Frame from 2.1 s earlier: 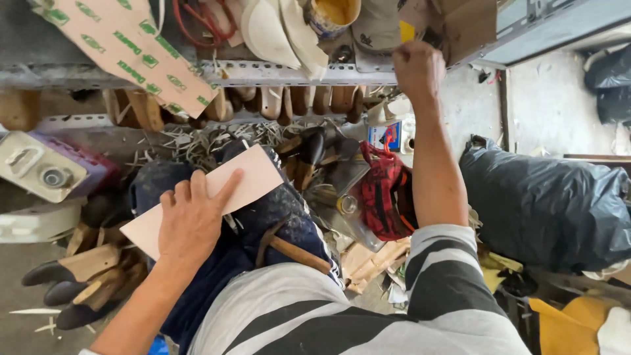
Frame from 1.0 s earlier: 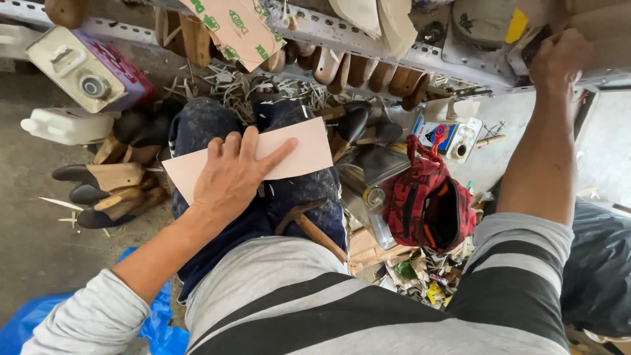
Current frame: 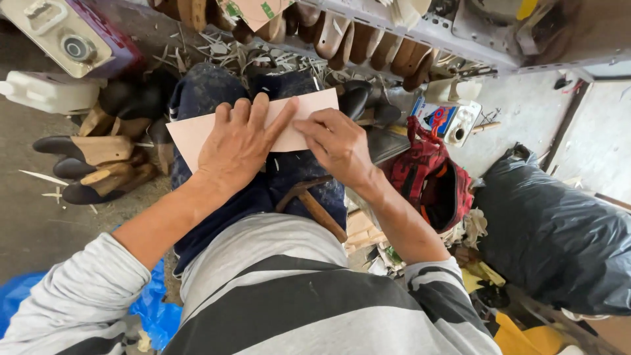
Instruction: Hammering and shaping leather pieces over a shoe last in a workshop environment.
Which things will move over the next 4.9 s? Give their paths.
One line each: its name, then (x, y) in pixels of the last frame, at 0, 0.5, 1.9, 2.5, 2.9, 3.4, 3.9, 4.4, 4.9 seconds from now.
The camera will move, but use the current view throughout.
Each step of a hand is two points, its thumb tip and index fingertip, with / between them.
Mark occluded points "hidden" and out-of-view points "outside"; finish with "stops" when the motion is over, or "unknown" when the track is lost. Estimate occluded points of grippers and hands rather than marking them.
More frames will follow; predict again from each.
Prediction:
wooden-handled cobbler hammer: (314, 205) (314, 205) (322, 195) (376, 148) (353, 129) (316, 203) stops
pink insole board: (254, 130) (247, 132) (252, 130) (251, 129) (250, 127) (257, 131) (261, 128) (265, 126) (267, 127)
small metal nail: hidden (293, 129) (316, 115) stops
right hand: (308, 129)/(302, 127) (293, 128)/(297, 127) (318, 214)/(334, 216) (352, 156)/(351, 143) (339, 150)/(333, 139) (372, 170)/(376, 180) (534, 28)/(536, 29) (545, 21)/(543, 17) (376, 97)/(370, 99)

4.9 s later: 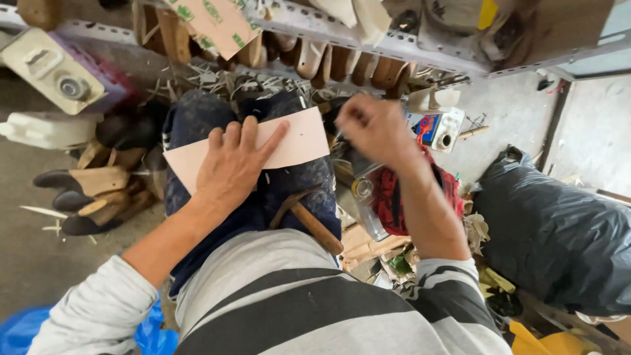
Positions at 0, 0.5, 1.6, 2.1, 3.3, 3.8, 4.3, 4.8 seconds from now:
wooden-handled cobbler hammer: (308, 218) (308, 218) (308, 218) (308, 218) (370, 192) (347, 166) (303, 148) (304, 138)
left hand: (250, 145)/(282, 120) (251, 144)/(269, 117) (248, 145)/(279, 120) (243, 143)/(279, 120) (247, 147)/(282, 119) (248, 148)/(281, 119) (272, 180)/(220, 118) (195, 191)/(142, 118)
right hand: (351, 113)/(346, 115) (295, 140)/(288, 139) (284, 146)/(285, 144) (303, 141)/(303, 146) (344, 189)/(340, 179) (326, 170)/(323, 164) (281, 156)/(285, 148) (286, 148)/(290, 145)

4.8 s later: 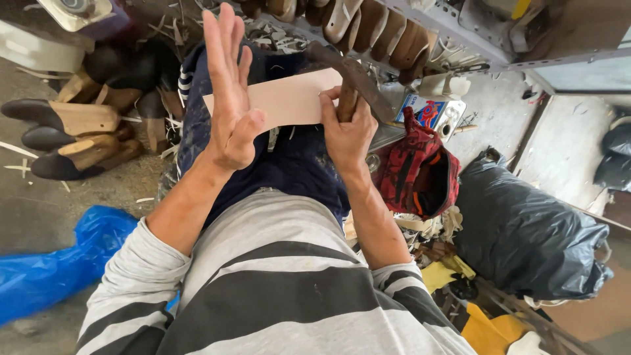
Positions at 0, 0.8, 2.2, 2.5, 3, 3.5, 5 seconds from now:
wooden-handled cobbler hammer: (350, 89) (302, 82) (289, 113) (290, 115) (338, 193) (338, 193) (329, 185)
pink insole board: (276, 100) (282, 106) (276, 102) (277, 97) (272, 80) hidden (309, 97)
left hand: (258, 114)/(208, 22) (216, 110)/(174, 23) (229, 120)/(227, 86) (226, 121)/(222, 85) (294, 106)/(325, 40) outside (330, 129)/(367, 44)
right hand: (327, 99)/(330, 97) (274, 110)/(294, 96) (287, 130)/(282, 120) (280, 134)/(280, 133) (354, 164)/(354, 157) (494, 142)/outside (327, 196)/(340, 173)

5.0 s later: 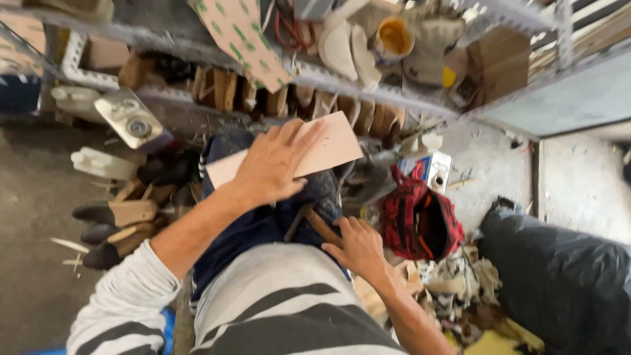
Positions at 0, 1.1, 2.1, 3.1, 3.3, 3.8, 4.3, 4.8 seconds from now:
wooden-handled cobbler hammer: (317, 223) (353, 180) (353, 191) hidden hidden hidden hidden (334, 229)
pink insole board: (286, 153) (267, 156) (264, 161) (283, 145) (285, 116) (285, 127) (289, 168) (455, 7)
brown-toed wooden shoe last: hidden hidden hidden (309, 163) (292, 181) (301, 182) (313, 167) (518, 4)
left hand: (306, 174)/(316, 114) (307, 176)/(293, 125) (304, 174)/(289, 136) (277, 154)/(308, 120) (280, 168)/(296, 119) (297, 177)/(293, 110) (248, 147)/(293, 112) (272, 171)/(273, 138)
right hand: (320, 236)/(330, 217) (344, 190)/(346, 178) (329, 185)/(329, 184) (306, 244)/(336, 181) (294, 245)/(321, 201) (301, 243)/(328, 201) (320, 221)/(331, 187) (485, 95)/(514, 48)

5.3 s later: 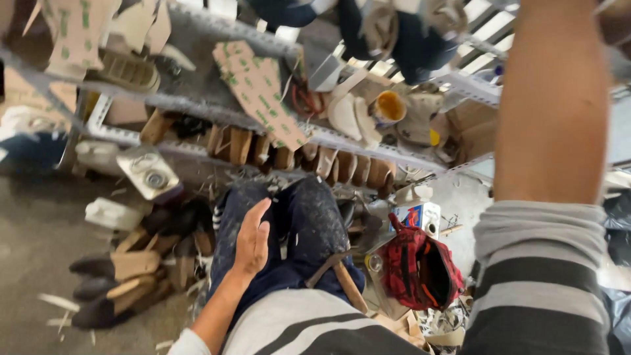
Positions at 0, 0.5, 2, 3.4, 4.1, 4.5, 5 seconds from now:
pink insole board: (261, 94) (261, 94) (242, 233) (279, 198) (286, 269) (290, 269) (258, 180)
brown-toed wooden shoe last: (156, 127) (156, 127) (156, 127) (295, 235) (249, 218) (254, 222) (263, 228)
left hand: (263, 224)/(266, 203) (184, 162)/(172, 149) (246, 232)/(239, 212) (314, 265)/(311, 202) (239, 203)/(263, 186) (251, 212)/(273, 190) (267, 235)/(282, 194)

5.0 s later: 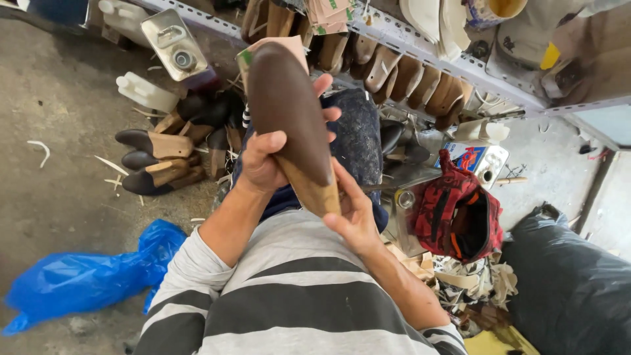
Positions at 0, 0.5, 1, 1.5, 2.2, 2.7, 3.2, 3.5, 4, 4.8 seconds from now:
pink insole board: (264, 54) (283, 100) (309, 122) (318, 116) stops
brown-toed wooden shoe last: (293, 128) (316, 123) hidden hidden hidden hidden hidden hidden hidden hidden
left hand: (275, 133)/(303, 85) (326, 147)/(321, 102) (308, 127)/(353, 116) (321, 119)/(361, 113) (318, 115)/(362, 111) (316, 116)/(361, 110) (325, 119)/(354, 96) (325, 120)/(353, 97) (324, 120)/(354, 99) (324, 119)/(360, 106)
right hand: (321, 215)/(333, 160) (343, 191)/(338, 154) (556, 97)/(555, 89) (555, 83)/(554, 75) (558, 85)/(556, 85) (577, 72)/(571, 73) (359, 117)/(355, 116) (368, 119)/(369, 114) (376, 115)/(368, 111) (377, 108)/(377, 108)

